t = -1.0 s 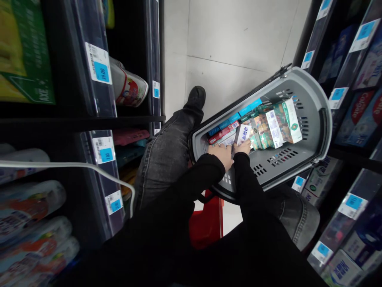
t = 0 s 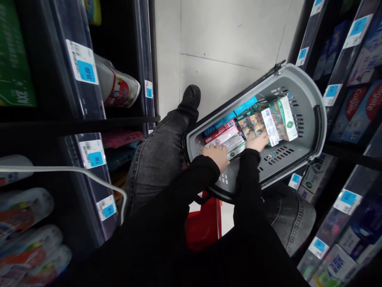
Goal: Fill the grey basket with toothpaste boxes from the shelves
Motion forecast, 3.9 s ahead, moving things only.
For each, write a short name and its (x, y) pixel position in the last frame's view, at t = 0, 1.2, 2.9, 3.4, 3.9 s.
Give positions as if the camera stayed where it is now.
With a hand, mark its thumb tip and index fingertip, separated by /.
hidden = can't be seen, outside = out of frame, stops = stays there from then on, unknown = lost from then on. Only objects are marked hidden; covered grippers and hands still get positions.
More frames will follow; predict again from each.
toothpaste box with round green logo: (286, 118) (239, 149) (236, 149) stops
illustrated toothpaste box with white side: (270, 127) (270, 127) (275, 116) (257, 137) (239, 158)
right hand: (249, 132)/(257, 131) (223, 143)/(229, 144) (268, 126)/(281, 119) unknown

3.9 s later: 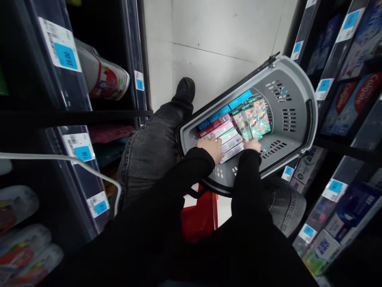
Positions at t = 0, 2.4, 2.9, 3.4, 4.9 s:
green and orange cartoon toothpaste box: (261, 116) (260, 111) (251, 132) (223, 138) (223, 137)
green and orange cartoon toothpaste box: hidden (240, 122) (240, 122) (240, 122) (237, 149)
right hand: (244, 137)/(249, 137) (252, 123)/(267, 116) (245, 133)/(242, 132) (220, 142)/(228, 143) (233, 146)/(246, 150)

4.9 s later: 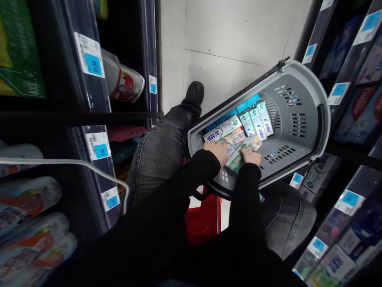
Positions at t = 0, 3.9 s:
green and orange cartoon toothpaste box: (245, 152) (236, 154)
mint green toothpaste box: (265, 118) (262, 157)
right hand: (240, 148)/(254, 153) (258, 155)/(260, 152)

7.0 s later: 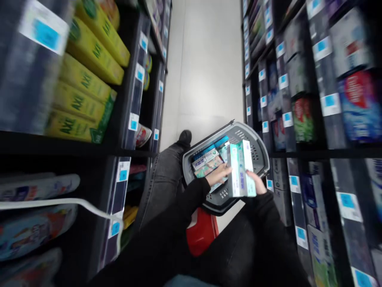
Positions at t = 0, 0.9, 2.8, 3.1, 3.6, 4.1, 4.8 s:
mint green toothpaste box: (237, 169) outside (201, 133) (202, 130) (205, 129) (206, 128) (206, 133)
mint green toothpaste box: (248, 167) hidden (213, 135) (213, 134) (216, 133) (218, 131) (217, 127)
teal and white toothpaste box: (226, 152) (226, 152) (226, 152) (226, 152) (228, 145) stops
left hand: (227, 168)/(229, 166) outside (197, 128)/(207, 133) (198, 126)/(209, 130) (202, 125)/(210, 127) (203, 126)/(212, 128) (203, 129)/(209, 129)
right hand: (244, 171)/(241, 170) outside (230, 155)/(232, 155) (230, 155)/(233, 155) (232, 154)/(235, 151) (227, 157)/(232, 153) (228, 161)/(233, 157)

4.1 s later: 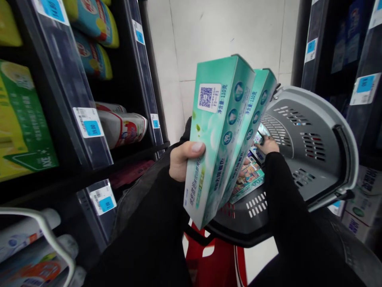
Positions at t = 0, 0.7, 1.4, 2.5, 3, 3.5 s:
mint green toothpaste box: (215, 137) (218, 142) (224, 141) (226, 142) (227, 140) (230, 141)
mint green toothpaste box: (248, 134) (248, 137) (251, 136) (254, 140) (254, 135) (255, 138)
teal and white toothpaste box: (263, 134) (264, 136) (266, 133) (266, 139) (267, 138) (270, 145)
left hand: (202, 146)/(231, 129) (206, 138)/(226, 125) (215, 150)/(246, 133) (217, 149)/(252, 135) (218, 151)/(252, 140) (222, 152)/(253, 145)
right hand: (256, 143)/(265, 136) (258, 148)/(265, 141) (267, 137)/(271, 132) (259, 147)/(269, 138) (272, 134)/(277, 126) (252, 146)/(258, 137)

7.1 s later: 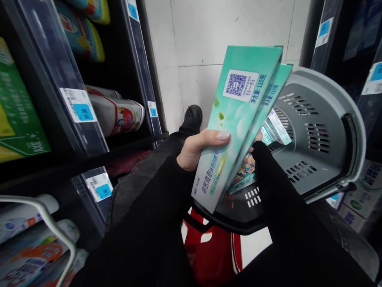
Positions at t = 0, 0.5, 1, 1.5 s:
mint green toothpaste box: (233, 126) (231, 120) (222, 119) (217, 123)
mint green toothpaste box: (261, 120) (250, 108) (339, 148) hidden
left hand: (236, 132)/(261, 132) (235, 110)/(245, 108) (215, 84)/(230, 98) (219, 92)/(226, 104)

